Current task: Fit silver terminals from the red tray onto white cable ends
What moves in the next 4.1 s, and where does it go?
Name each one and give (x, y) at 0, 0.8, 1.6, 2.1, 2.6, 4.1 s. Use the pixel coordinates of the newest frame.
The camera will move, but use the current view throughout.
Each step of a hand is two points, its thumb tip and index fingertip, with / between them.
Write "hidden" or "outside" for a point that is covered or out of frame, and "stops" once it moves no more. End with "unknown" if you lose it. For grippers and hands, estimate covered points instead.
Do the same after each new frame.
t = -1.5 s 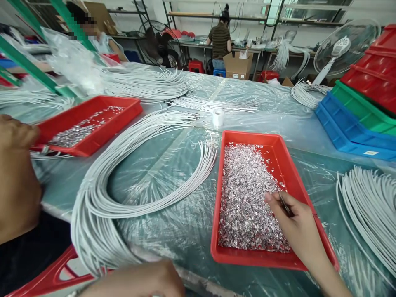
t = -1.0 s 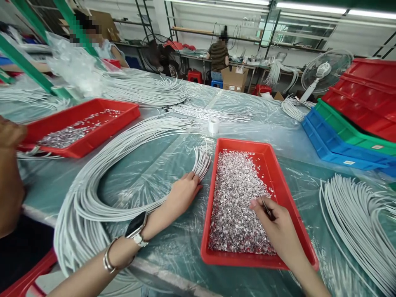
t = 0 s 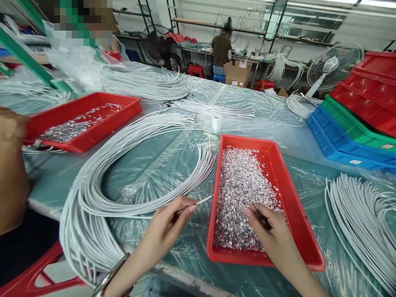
small dark metal snips: (260, 218) (218, 218) (213, 220) (213, 219) (209, 219) (224, 234)
white cable: (198, 203) (200, 216) (201, 218) (203, 221) (205, 223) (205, 228)
left hand: (194, 206)/(195, 211) (194, 217)/(199, 225) (194, 221)/(200, 228) (196, 225)/(204, 224) (196, 226)/(202, 232) (197, 230)/(199, 240)
right hand: (246, 210)/(256, 227) (213, 222)/(207, 223) (206, 221)/(199, 219) (207, 223)/(199, 209) (206, 224)/(196, 210) (216, 231)/(204, 222)

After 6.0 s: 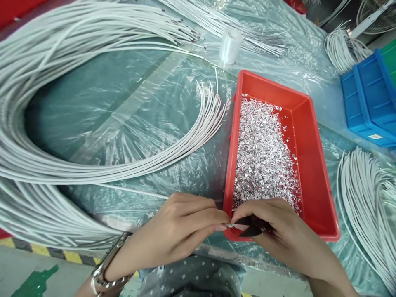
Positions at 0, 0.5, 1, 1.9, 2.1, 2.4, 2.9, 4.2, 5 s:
small dark metal snips: (254, 226) (253, 219) (255, 218) (253, 226) (251, 225) (251, 223) (253, 223) (288, 191) (271, 194)
white cable: (228, 225) (228, 225) (225, 225) (219, 208) (219, 209) (219, 208) (219, 207) (205, 197) (224, 202)
left hand: (222, 221)/(230, 225) (219, 225)/(228, 226) (218, 224)/(225, 226) (212, 210)/(219, 216) (213, 209)/(217, 217) (213, 208)/(217, 215) (213, 210)/(217, 210) (204, 194)/(203, 212) (216, 204)/(228, 202)
right hand: (245, 228)/(236, 232) (237, 225)/(237, 233) (228, 216)/(233, 230) (235, 212)/(227, 219) (234, 213)/(229, 224) (234, 215)/(231, 229) (232, 215)/(231, 229) (262, 182)/(270, 192) (258, 188)/(259, 196)

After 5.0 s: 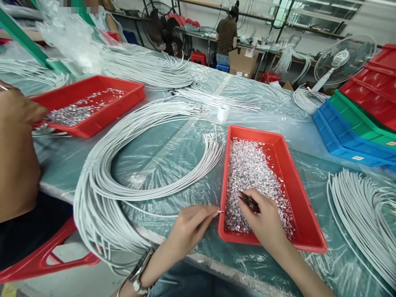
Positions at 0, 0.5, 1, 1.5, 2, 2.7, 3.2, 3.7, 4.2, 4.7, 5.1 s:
small dark metal snips: (249, 202) (247, 206) (287, 201) (286, 204) (284, 205) (279, 202) (241, 180) (234, 180) (232, 181) stops
white cable: (218, 212) (152, 255) hidden hidden hidden hidden hidden hidden hidden hidden hidden
white cable: hidden hidden hidden hidden (216, 169) (211, 158) (222, 165) (226, 175) (227, 181) (228, 183) (229, 186)
left hand: (213, 214)/(221, 211) (193, 283)/(187, 294) unknown
right hand: (240, 198)/(241, 204) (237, 203)/(238, 209) (272, 198)/(275, 199) (272, 197)/(273, 205) (271, 198)/(272, 207) (262, 193)/(268, 206) (240, 179)/(232, 178) (234, 180)/(223, 182) (233, 181)/(220, 182) (232, 179)/(220, 179) (230, 182)/(222, 177)

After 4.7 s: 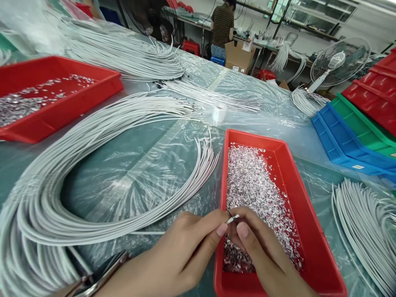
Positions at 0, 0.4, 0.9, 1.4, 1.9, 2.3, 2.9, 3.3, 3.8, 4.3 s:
small dark metal snips: (235, 221) (236, 223) (232, 221) (265, 239) (264, 248) (263, 248) (266, 238) (262, 230) (260, 229) (270, 221)
white cable: (231, 220) (231, 225) (226, 226) (232, 230) (233, 235) (236, 240) (237, 244) (239, 249) (238, 249) (231, 233)
left hand: (221, 227)/(224, 243) (219, 230)/(221, 249) (213, 231)/(216, 247) (226, 227)/(214, 256) (224, 237)/(222, 261) (228, 244)/(229, 261) (226, 244)/(231, 255) (226, 246)/(237, 253) (228, 248)/(236, 250) (228, 234)/(226, 254)
right hand: (238, 223)/(219, 215) (235, 226)/(223, 215) (233, 220)/(222, 222) (239, 235)/(235, 221) (245, 242)/(232, 237) (245, 250)/(239, 254) (242, 240)/(252, 253) (240, 242)/(248, 250) (239, 248)/(246, 249) (242, 223)/(243, 229)

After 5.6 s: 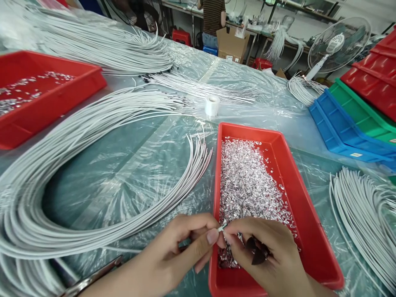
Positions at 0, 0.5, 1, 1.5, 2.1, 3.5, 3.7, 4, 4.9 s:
small dark metal snips: (257, 250) (258, 251) (255, 243) (267, 273) (268, 223) (267, 227) (265, 228) stops
white cable: (220, 229) (221, 228) (221, 225) (216, 212) (211, 211) hidden hidden hidden hidden
left hand: (220, 230)/(215, 257) (221, 228)/(217, 252) (221, 229)/(224, 246) (214, 213)/(220, 229) (214, 216)/(224, 221) unknown
right hand: (235, 239)/(225, 246) (235, 242)/(224, 250) (230, 235)/(226, 232) (247, 252)/(234, 254) (253, 212)/(266, 233) (257, 221)/(254, 223) (256, 222)/(253, 225) (256, 221)/(254, 226) (256, 220)/(258, 236)

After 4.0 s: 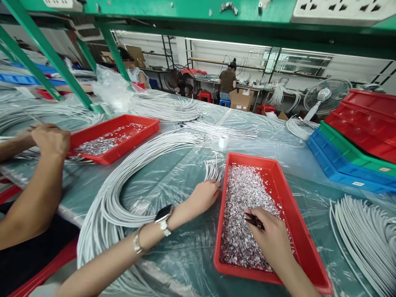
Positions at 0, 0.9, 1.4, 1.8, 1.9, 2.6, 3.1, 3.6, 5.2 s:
small dark metal snips: (254, 221) (253, 222) (251, 215) (246, 215) (244, 216) (244, 216) (242, 215) (235, 220) (263, 228)
white cable: hidden (227, 183) (239, 209) (240, 211) (241, 213) (240, 214) (240, 213) hidden (244, 233)
left hand: (222, 194)/(221, 191) (227, 185)/(232, 196) (239, 209)/(236, 228) (238, 212)/(244, 222) (238, 214)/(244, 220) (236, 216)/(242, 220) (232, 216)/(239, 217) unknown
right hand: (248, 215)/(247, 221) (247, 215)/(249, 228) (250, 215)/(242, 206) (246, 221)/(236, 207) (245, 221)/(235, 208) (243, 218)/(233, 209) (241, 217)/(232, 209) (238, 218)/(230, 214) (246, 231)/(251, 237)

